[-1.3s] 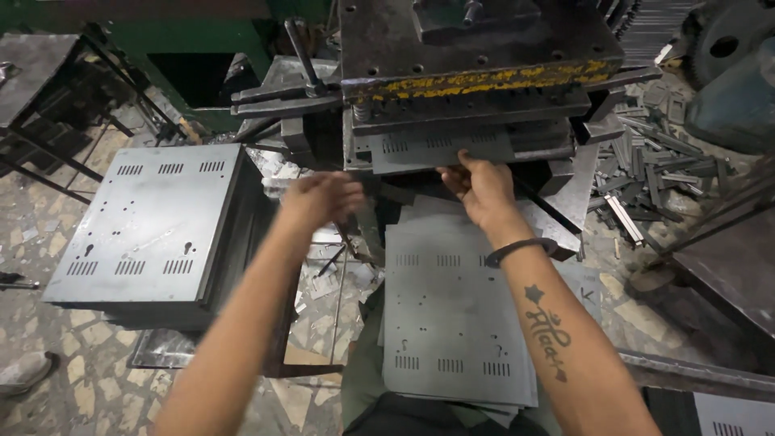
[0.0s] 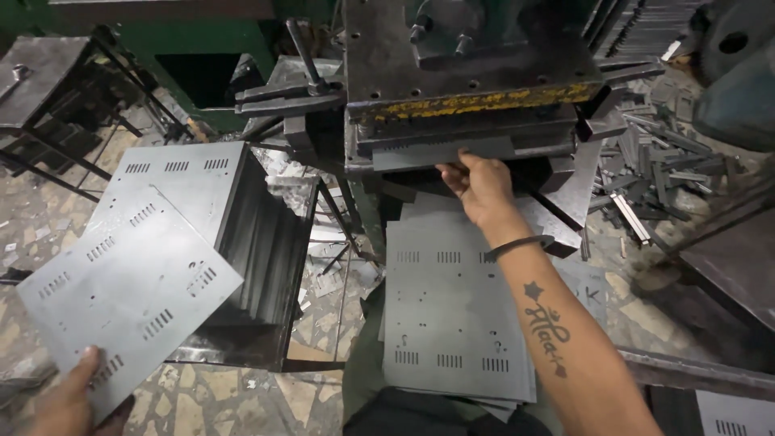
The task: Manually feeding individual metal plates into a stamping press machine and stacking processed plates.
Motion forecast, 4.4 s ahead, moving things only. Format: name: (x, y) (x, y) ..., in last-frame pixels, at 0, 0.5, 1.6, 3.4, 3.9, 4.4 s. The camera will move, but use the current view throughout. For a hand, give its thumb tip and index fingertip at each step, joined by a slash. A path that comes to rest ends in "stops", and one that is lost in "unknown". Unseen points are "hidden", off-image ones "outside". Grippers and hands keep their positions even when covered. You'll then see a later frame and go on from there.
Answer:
slotted grey metal plate: (442, 150) (479, 263) (459, 298) stops
slotted grey metal plate: (127, 297) (201, 276) (451, 134) (439, 143) (441, 144) (475, 228)
left hand: (88, 351)/(96, 356) (146, 354)/(156, 360) (394, 155)/(396, 156) (210, 212)/(230, 191) unknown
right hand: (466, 155)/(460, 155) (522, 342)/(514, 343) (485, 144)/(487, 147) (473, 146)/(468, 152) (472, 146)/(473, 151) (528, 312)/(527, 311)

